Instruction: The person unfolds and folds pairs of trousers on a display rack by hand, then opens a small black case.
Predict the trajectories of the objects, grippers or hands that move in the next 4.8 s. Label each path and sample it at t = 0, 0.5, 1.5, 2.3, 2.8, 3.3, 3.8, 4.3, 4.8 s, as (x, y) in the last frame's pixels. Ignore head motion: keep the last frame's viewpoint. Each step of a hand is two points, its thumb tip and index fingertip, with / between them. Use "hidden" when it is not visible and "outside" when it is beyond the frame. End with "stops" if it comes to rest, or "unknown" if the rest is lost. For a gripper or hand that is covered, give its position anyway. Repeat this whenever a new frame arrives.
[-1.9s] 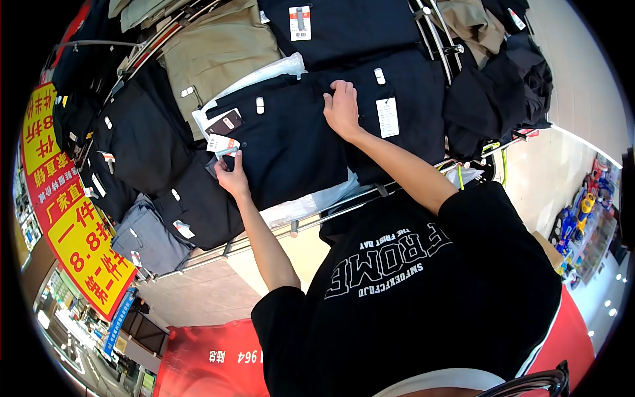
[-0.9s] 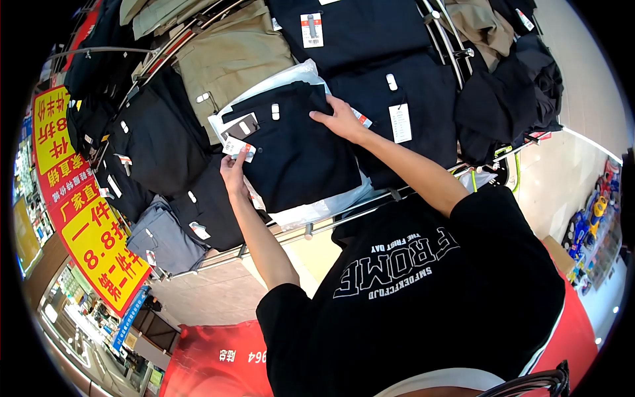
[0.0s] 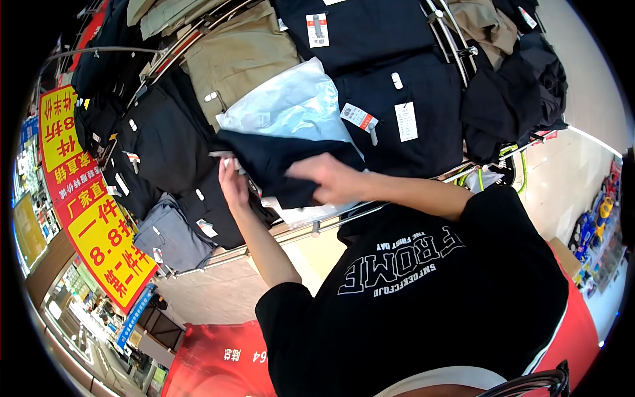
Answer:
dark navy trousers: (283, 167) (329, 251) (395, 294) (465, 208) (409, 117) (408, 116) (413, 126) (408, 126) (401, 123)
left hand: (228, 162)/(232, 155) (234, 246)/(249, 229) (267, 323)/(292, 301) (282, 195)/(289, 147) (333, 86)/(327, 88) (365, 153)/(362, 157) (378, 148)/(370, 136) (373, 150)/(362, 139) (345, 107)/(336, 99)
right hand: (311, 191)/(291, 176) (363, 309)/(347, 312) (443, 328)/(443, 346) (528, 189)/(521, 171) (435, 75)/(440, 70) (440, 130)/(458, 111) (437, 154)/(439, 156) (430, 151)/(438, 138) (435, 110)/(436, 103)

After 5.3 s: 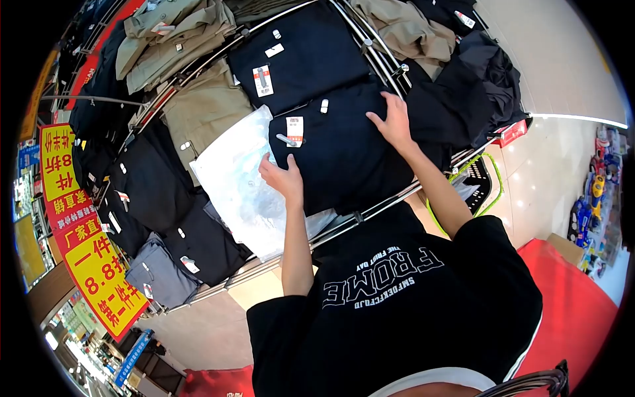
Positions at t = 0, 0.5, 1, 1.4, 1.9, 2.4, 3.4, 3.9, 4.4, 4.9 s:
dark navy trousers: (342, 149) (339, 144) (352, 137) (348, 144) (341, 144) (348, 146) (346, 165) (331, 192) (316, 156) (314, 151)
left hand: (288, 159)/(266, 156) (351, 172)/(350, 168) (326, 162)/(320, 160) (327, 153)/(324, 153) (367, 165)/(355, 150) (312, 177)/(313, 175) (310, 193)/(314, 194) (193, 292)/(199, 284) (236, 229)/(233, 237) (228, 237)/(226, 245)
right hand: (370, 114)/(383, 94) (367, 106)/(385, 89) (332, 178)/(327, 171) (352, 147)/(350, 119) (345, 114)/(340, 116) (329, 155)/(319, 153) (339, 138)/(345, 138) (485, 83)/(476, 87) (427, 96)/(443, 99) (409, 82)/(425, 80)

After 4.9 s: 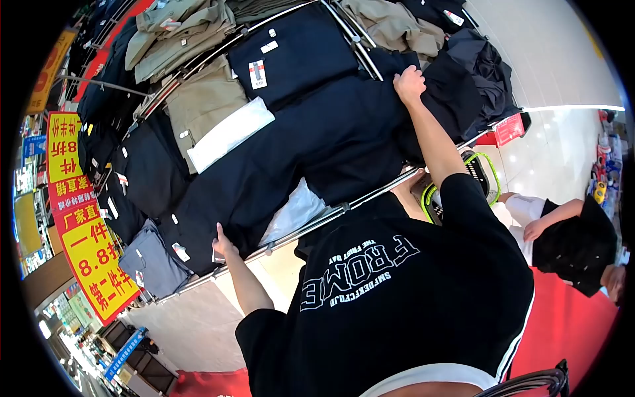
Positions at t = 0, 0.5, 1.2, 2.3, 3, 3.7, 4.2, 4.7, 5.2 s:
dark navy trousers: (303, 139) (304, 139) (303, 136) (291, 151) (288, 154) (290, 149) (302, 156) (318, 161) (323, 159)
left hand: (218, 224)/(217, 234) (226, 228)/(227, 240) (228, 233)/(219, 237) (235, 233)/(231, 238) (209, 238)/(206, 244) (186, 256)/(186, 255) (197, 243)/(200, 240) (243, 247)/(239, 250) (251, 237)/(230, 241)
right hand: (395, 74)/(411, 72) (415, 73)/(431, 79) (376, 86)/(394, 76) (389, 84)/(395, 80) (420, 80)/(423, 83) (461, 76)/(458, 80) (454, 84)/(450, 94) (476, 108)/(469, 112) (465, 106)/(460, 113)

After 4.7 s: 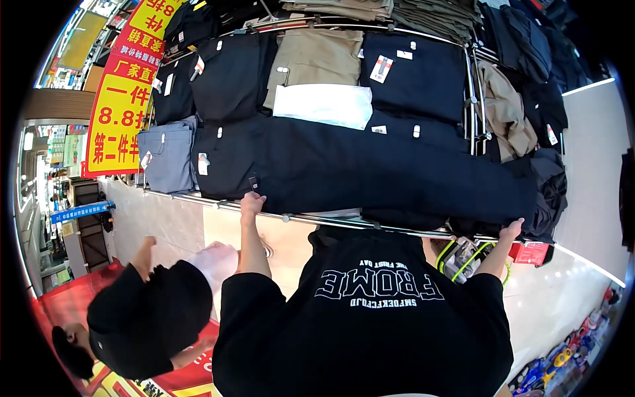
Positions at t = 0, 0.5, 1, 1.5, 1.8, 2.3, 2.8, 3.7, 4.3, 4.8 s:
dark navy trousers: (382, 174) (387, 175) (417, 175) (409, 179) (402, 172) (389, 149) (370, 170) (364, 167) (340, 152) (335, 177)
left hand: (265, 199)/(259, 198) (278, 195)/(256, 186) (223, 162)/(215, 158) (234, 154)/(226, 162) (205, 161)/(206, 164) (168, 104)/(168, 107) (261, 179)/(251, 178) (239, 168)/(244, 167) (154, 150)/(155, 152) (171, 151)/(172, 154)
right hand: (524, 217)/(515, 217) (517, 211)/(509, 213) (527, 200)/(513, 207) (540, 191)/(523, 199) (559, 219)/(547, 214) (572, 175)/(562, 166) (517, 215)/(508, 216) (560, 214)/(549, 208) (570, 178)/(561, 175) (546, 146)/(537, 152)

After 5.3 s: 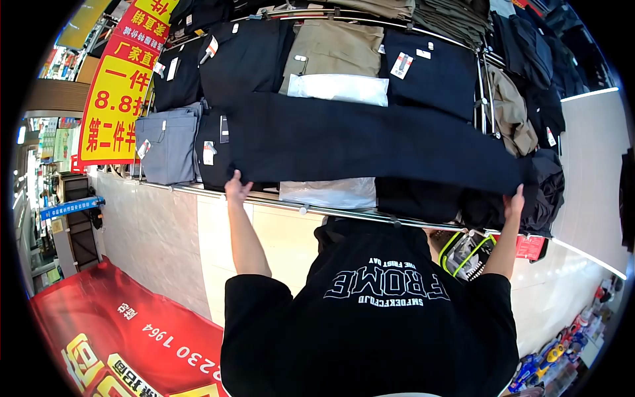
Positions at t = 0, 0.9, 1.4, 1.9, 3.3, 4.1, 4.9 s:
dark navy trousers: (367, 144) (399, 163) (448, 172) (453, 172) (382, 164) (376, 159) (369, 161)
left hand: (236, 169)/(238, 172) (326, 155)/(306, 146) (467, 205)/(473, 186) (476, 216)/(484, 201) (261, 171)/(259, 180) (268, 169)/(266, 172) (192, 136)/(187, 139)
right hand: (521, 183)/(512, 185) (514, 218)/(507, 215) (527, 225)/(519, 224) (526, 220)/(520, 220) (486, 193)/(508, 190) (500, 194)/(507, 200) (533, 158)/(535, 161)

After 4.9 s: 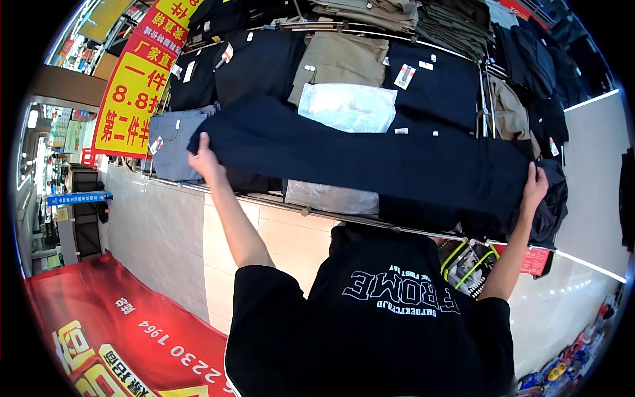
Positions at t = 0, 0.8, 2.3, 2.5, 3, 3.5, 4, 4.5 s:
dark navy trousers: (367, 161) (379, 170) (371, 175) (378, 175) (370, 163) (366, 166) (366, 168) (418, 176)
left hand: (204, 131)/(199, 135) (271, 172)/(268, 174) (265, 145)/(247, 139) (265, 136)/(251, 134) (260, 131)/(243, 130) (266, 175)/(241, 180) (269, 177)/(260, 172) (368, 156)/(360, 139)
right hand: (532, 163)/(534, 167) (502, 188)/(506, 192) stops

